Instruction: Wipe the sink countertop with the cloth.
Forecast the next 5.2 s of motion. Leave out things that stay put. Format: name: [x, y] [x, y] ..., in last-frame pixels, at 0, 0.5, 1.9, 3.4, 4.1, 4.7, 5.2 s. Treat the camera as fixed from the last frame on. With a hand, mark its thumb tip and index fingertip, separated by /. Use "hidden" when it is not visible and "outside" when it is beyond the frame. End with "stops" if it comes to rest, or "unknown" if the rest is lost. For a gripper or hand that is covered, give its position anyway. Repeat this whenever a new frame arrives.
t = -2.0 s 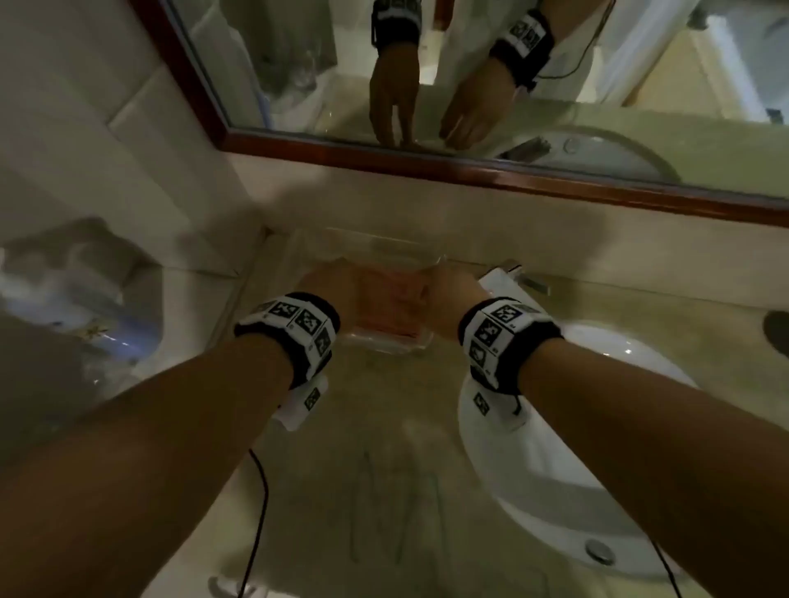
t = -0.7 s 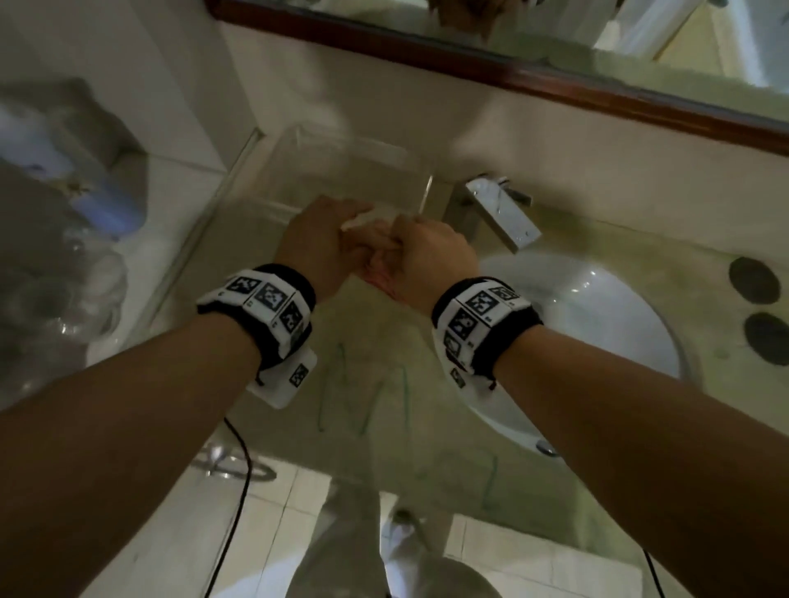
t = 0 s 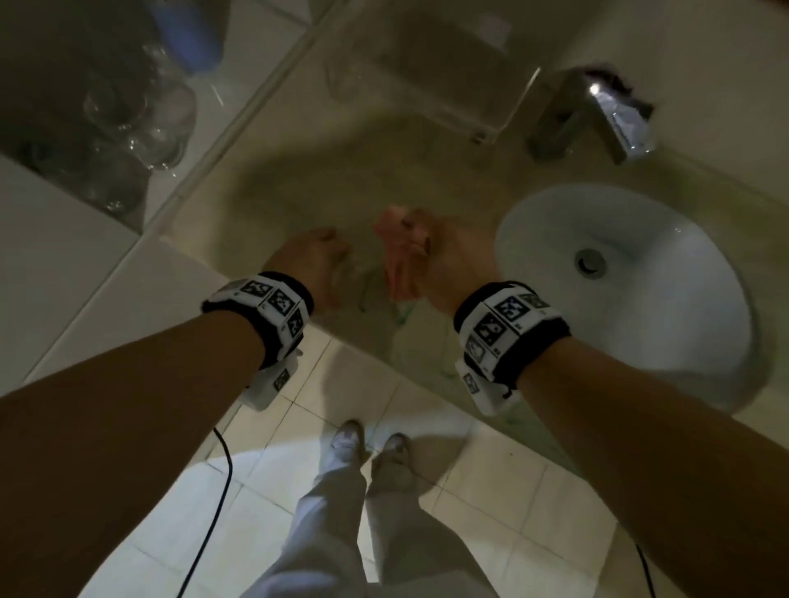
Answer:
small pink cloth: [399, 250] [352, 278] [404, 232] [428, 359] [460, 386] [523, 356] [506, 404]
left hand: [334, 302]/[343, 243] [343, 294]/[335, 255] [334, 313]/[342, 244] [414, 335]/[435, 292] [424, 363]/[441, 311] [434, 371]/[451, 316] [480, 384]/[491, 363]
right hand: [409, 239]/[400, 221] [357, 291]/[347, 281] [403, 245]/[403, 236] [433, 387]/[432, 369] [452, 422]/[459, 403] [523, 367]/[537, 370] [487, 439]/[502, 422]

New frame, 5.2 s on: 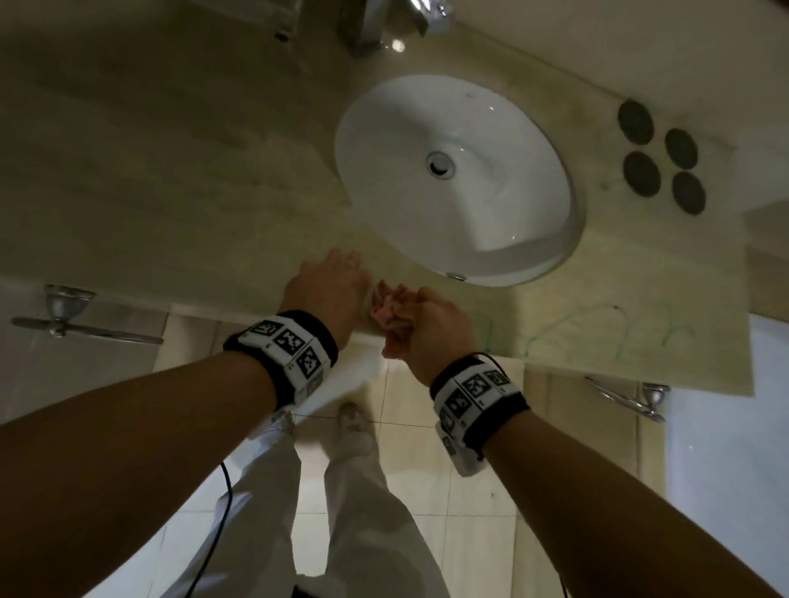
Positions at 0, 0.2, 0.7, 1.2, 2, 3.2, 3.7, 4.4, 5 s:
small pink cloth: [390, 308] [418, 285] [430, 327] [479, 304] [524, 327] [619, 312] [622, 334] [661, 276] [695, 320]
left hand: [360, 298]/[367, 276] [372, 305]/[377, 283] [402, 322]/[387, 277] [441, 326]/[430, 274] [506, 339]/[502, 326] [568, 328]/[571, 311] [599, 325]/[589, 294] [599, 338]/[595, 296] [591, 346]/[600, 293]
right hand: [381, 347]/[392, 327] [415, 305]/[430, 303] [436, 354]/[430, 350] [480, 315]/[483, 312] [521, 344]/[522, 337] [619, 328]/[613, 310] [632, 351]/[619, 333] [659, 288]/[652, 279] [708, 325]/[701, 316]

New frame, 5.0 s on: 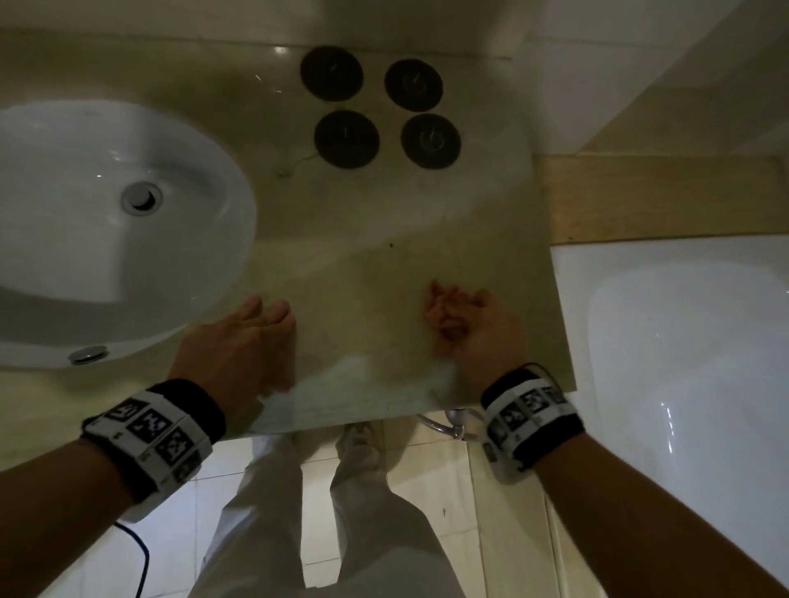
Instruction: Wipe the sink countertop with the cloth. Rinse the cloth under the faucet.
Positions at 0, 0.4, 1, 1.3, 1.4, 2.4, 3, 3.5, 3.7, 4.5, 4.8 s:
small pink cloth: [441, 314] [415, 358] [483, 278] [398, 231] [370, 253] [344, 346] [96, 367] outside outside outside outside
left hand: [270, 399]/[290, 317] [365, 381]/[367, 306] [382, 381]/[391, 305] [365, 354]/[375, 302] [344, 348]/[360, 308] [257, 372]/[279, 331] [48, 395]/[105, 389] outside outside outside outside
right hand: [457, 317]/[451, 306] [423, 382]/[409, 360] [484, 291]/[485, 279] [404, 238]/[398, 229] [380, 266]/[370, 260] [341, 376]/[354, 355] [95, 392]/[95, 370] outside outside outside outside

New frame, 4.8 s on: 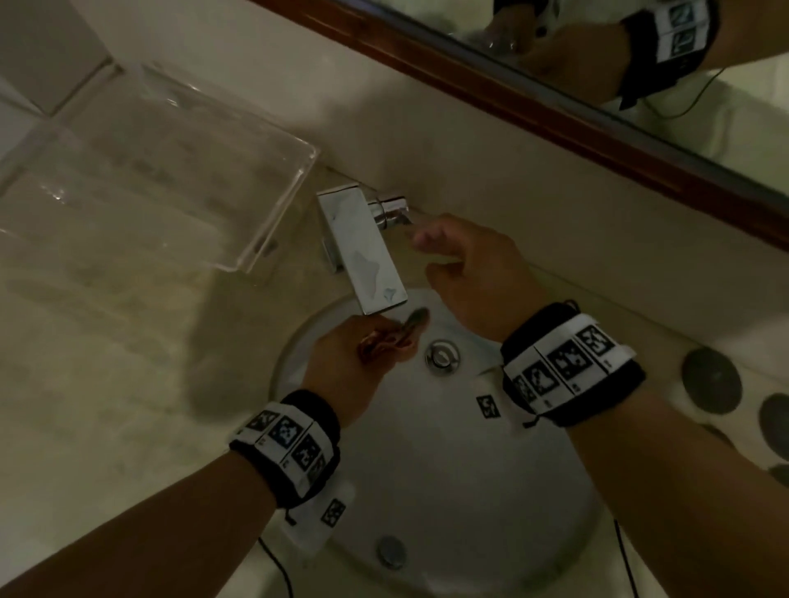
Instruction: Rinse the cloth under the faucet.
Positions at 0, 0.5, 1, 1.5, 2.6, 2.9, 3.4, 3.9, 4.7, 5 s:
small pink cloth: [394, 338] [404, 326] [396, 338] [399, 335] [400, 322] [396, 324] [390, 347] [388, 354] [393, 346] [387, 337]
left hand: [408, 347]/[401, 336] [405, 341]/[395, 316] [383, 338]/[381, 316] [377, 321]/[388, 306] [403, 321]/[396, 307] [382, 311]/[379, 311] [357, 313]/[375, 314] [363, 307]/[373, 314] [368, 311]/[369, 305] [361, 319]/[371, 304]
right hand: [433, 266]/[418, 242] [420, 223]/[424, 226] [408, 295]/[431, 280] [402, 317]/[408, 311] [407, 330]/[388, 302] [403, 320]/[409, 312] [409, 304]/[405, 318] [400, 315]/[388, 313] [415, 321]/[414, 305] [407, 318]/[414, 316]

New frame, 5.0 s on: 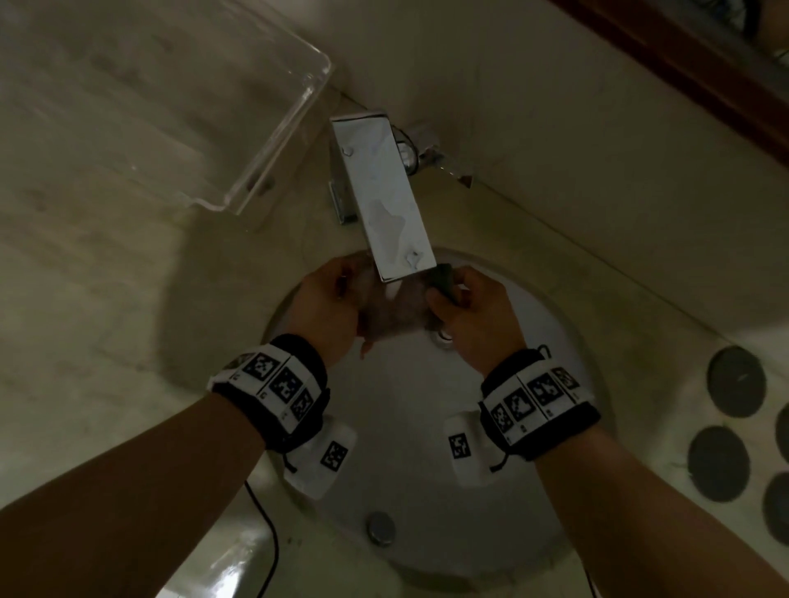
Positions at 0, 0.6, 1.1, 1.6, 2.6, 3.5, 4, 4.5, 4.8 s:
small pink cloth: [397, 306] [390, 318] [390, 299] [391, 326] [400, 313] [396, 308] [406, 305] stops
left hand: [368, 282]/[381, 266] [375, 278]/[390, 297] [368, 265]/[398, 301] [379, 319]/[397, 300] [391, 285]/[393, 285] [391, 309]/[387, 285] [375, 287]/[374, 268] [399, 342]/[386, 275] [401, 322]/[397, 312]
right hand: [423, 287]/[429, 285] [371, 309]/[402, 281] [393, 306]/[397, 287] [413, 284]/[425, 270] [417, 297]/[433, 269] [422, 282]/[431, 284] [441, 277]/[434, 284] [414, 333]/[418, 276] [417, 314]/[417, 289]

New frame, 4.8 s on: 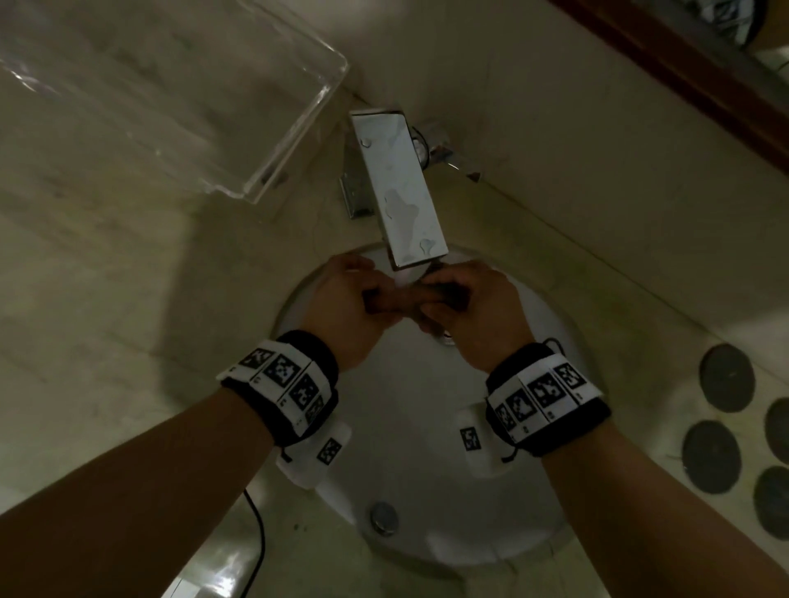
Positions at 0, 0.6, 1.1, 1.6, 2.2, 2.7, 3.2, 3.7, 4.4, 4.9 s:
small pink cloth: [413, 298] [409, 297] [412, 291] [401, 288] [396, 311] [409, 299] [417, 292] [406, 295] [420, 290] [405, 299]
left hand: [408, 312]/[405, 302] [381, 292]/[388, 282] [401, 281]/[393, 274] [405, 282]/[390, 260] [393, 287]/[405, 279] [406, 296]/[402, 294] [388, 287]/[387, 272] [417, 271]/[407, 271] [396, 290]/[398, 282] [404, 277]/[392, 280]
right hand: [423, 305]/[424, 281] [437, 272]/[447, 265] [441, 281]/[445, 260] [402, 309]/[412, 293] [426, 283]/[435, 271] [437, 258]/[439, 259] [456, 281]/[456, 275] [380, 318]/[403, 277] [456, 266]/[440, 260] [427, 283]/[432, 274]

